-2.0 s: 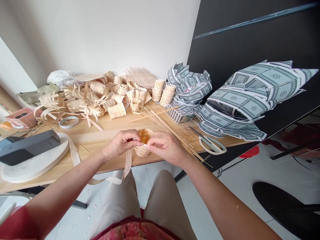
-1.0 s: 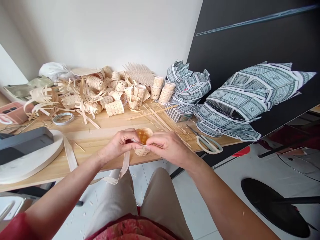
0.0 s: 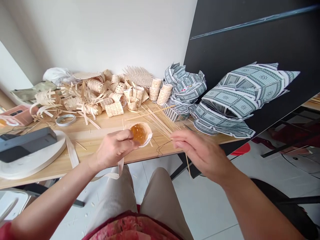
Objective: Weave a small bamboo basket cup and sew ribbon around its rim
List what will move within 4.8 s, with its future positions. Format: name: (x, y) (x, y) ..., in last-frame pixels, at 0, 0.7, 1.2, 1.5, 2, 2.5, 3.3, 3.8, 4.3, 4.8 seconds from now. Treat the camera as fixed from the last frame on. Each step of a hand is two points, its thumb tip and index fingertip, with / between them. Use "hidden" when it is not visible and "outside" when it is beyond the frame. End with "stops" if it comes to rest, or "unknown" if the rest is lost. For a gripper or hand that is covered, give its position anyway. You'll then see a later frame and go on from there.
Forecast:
small woven bamboo basket cup: (141, 135) (156, 158) (157, 161) (157, 161) (161, 168) (158, 163) (156, 153) (141, 135) (131, 138) (122, 134)
cream ribbon strip: (120, 170) (120, 207) (118, 203) (116, 198) (121, 200) (123, 194) (123, 190) (121, 183) (115, 182) (110, 181)
sewing needle with thread: (170, 139) (162, 165) (162, 171) (163, 170) (168, 174) (167, 167) (161, 155) (184, 163) (232, 177) (177, 181)
left hand: (137, 145)/(139, 147) (156, 177)/(158, 173) (154, 175)/(154, 175) (157, 178)/(159, 177) (164, 182)/(165, 187) (165, 172)/(165, 177) (157, 163)/(163, 162) (139, 145)/(147, 143) (130, 145)/(135, 142) (124, 140)/(126, 136)
right hand: (180, 140)/(170, 140) (172, 155)/(173, 168) (168, 163)/(174, 175) (167, 164)/(171, 173) (166, 167)/(169, 178) (167, 158)/(170, 169) (165, 153)/(161, 153) (189, 174)/(182, 163) (243, 182)/(246, 176) (179, 185)/(177, 183)

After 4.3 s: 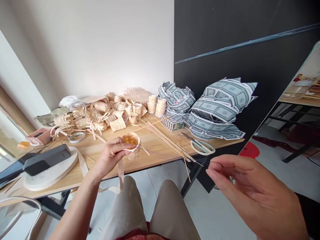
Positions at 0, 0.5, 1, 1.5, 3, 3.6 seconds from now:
small woven bamboo basket cup: (131, 145) (125, 143) (135, 150) (140, 152) stops
cream ribbon strip: (121, 180) (117, 180) (119, 183) (122, 187) (124, 184) (98, 187)
sewing needle with thread: (202, 165) (173, 181) (153, 164) (136, 165) (163, 171) (145, 153)
left hand: (131, 150)/(135, 148) (126, 147)/(128, 144) (137, 154)/(138, 149) (141, 158)/(143, 155) (130, 152)/(128, 152) (137, 156)/(138, 156)
right hand: (209, 167)/(211, 163) (175, 183)/(175, 183) (162, 162)/(154, 165) (140, 169)/(138, 173) (169, 173)/(164, 176) (150, 153)/(145, 153)

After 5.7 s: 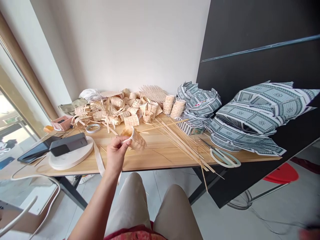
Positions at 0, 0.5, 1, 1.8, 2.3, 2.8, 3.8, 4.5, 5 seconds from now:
small woven bamboo basket cup: (134, 138) (158, 151) (160, 152) (155, 147) (158, 151) (159, 151) (172, 163) (164, 171) (162, 170)
cream ribbon strip: (102, 170) (112, 178) (113, 177) (113, 179) (113, 178) (111, 178) (134, 192) (134, 186) (133, 186)
sewing needle with thread: hidden (161, 155) (165, 156) (169, 161) (168, 167) (175, 163) (196, 165) (315, 168) outside
left hand: (131, 140)/(131, 139) (154, 153)/(152, 152) (157, 156)/(156, 154) (159, 159)/(164, 158) (158, 162)/(165, 161) (161, 163)/(166, 164) (177, 171)/(178, 174) (167, 170)/(165, 169) (164, 170)/(160, 169)

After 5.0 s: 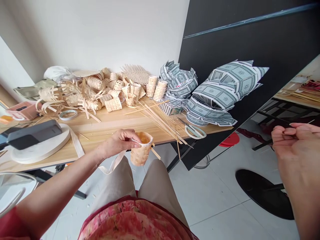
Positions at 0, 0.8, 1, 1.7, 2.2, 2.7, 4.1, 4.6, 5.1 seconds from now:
small woven bamboo basket cup: (141, 147) (144, 141) (142, 140) (142, 141) (142, 141) (148, 156) (146, 146) (142, 132) (140, 129)
cream ribbon strip: (113, 167) (87, 156) (86, 155) (88, 154) (88, 155) (115, 174) (115, 170) (111, 163) (121, 156)
sewing needle with thread: (309, 123) (154, 150) (149, 151) (149, 149) (150, 150) (153, 158) (149, 148) (140, 140) (135, 153)
left hand: (143, 147)/(140, 147) (138, 156)/(140, 158) (137, 156)/(140, 158) (137, 155)/(139, 157) (138, 155)/(139, 158) (148, 162)/(149, 167) (148, 150)/(151, 153) (142, 137)/(148, 139) (139, 134)/(144, 134)
right hand: (291, 134)/(299, 124) (164, 142)/(162, 153) (155, 144)/(158, 154) (152, 147)/(157, 155) (153, 147)/(158, 156) (155, 153)/(154, 160) (151, 145)/(151, 150) (143, 141)/(144, 145) (143, 159)/(135, 165)

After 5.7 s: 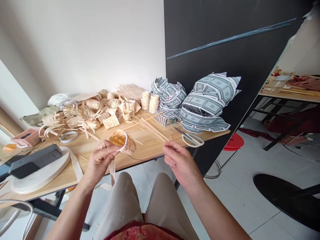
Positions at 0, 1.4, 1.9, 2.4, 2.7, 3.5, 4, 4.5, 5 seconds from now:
small woven bamboo basket cup: (123, 142) (107, 137) (96, 134) (122, 139) (133, 142) (133, 144) (128, 141) (134, 145) (133, 145)
cream ribbon strip: (113, 175) (106, 182) (99, 185) (104, 181) (118, 178) (87, 185) stops
sewing needle with thread: (164, 143) (158, 175) (149, 165) (141, 155) (136, 148) (136, 148) (137, 148) (145, 157) (143, 161)
left hand: (117, 153)/(123, 148) (110, 145)/(115, 140) (97, 140)/(101, 135) (115, 142)/(114, 141) (127, 146)/(127, 145) (130, 149)/(131, 148) (131, 151)/(133, 148) (133, 157)/(141, 155) (131, 157)/(139, 154)
right hand: (163, 147)/(166, 147) (167, 180)/(160, 182) unknown

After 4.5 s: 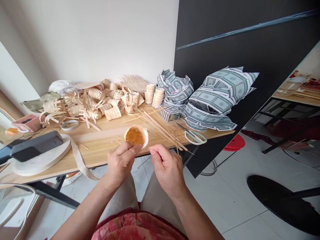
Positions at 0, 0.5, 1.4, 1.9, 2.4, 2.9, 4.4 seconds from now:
small woven bamboo basket cup: (136, 137) (135, 137) (140, 141) (140, 139) (144, 140) (146, 149) (139, 159)
cream ribbon strip: (87, 174) (87, 173) (88, 173) (87, 172) (81, 167) (82, 168) (109, 176)
sewing needle with thread: (147, 149) (145, 153) (147, 153) (146, 147) (154, 149) (162, 146) (301, 120)
left hand: (135, 148)/(143, 147) (133, 148)/(141, 146) (138, 151)/(144, 149) (141, 153)/(145, 151) (146, 157)/(145, 157) (143, 162)/(143, 162) (140, 155)/(140, 156)
right hand: (154, 149)/(149, 156) (150, 152)/(147, 160) (149, 151)/(147, 157) (149, 146)/(147, 151) (157, 147)/(157, 154) (163, 145)/(162, 151) (293, 118)/(294, 122)

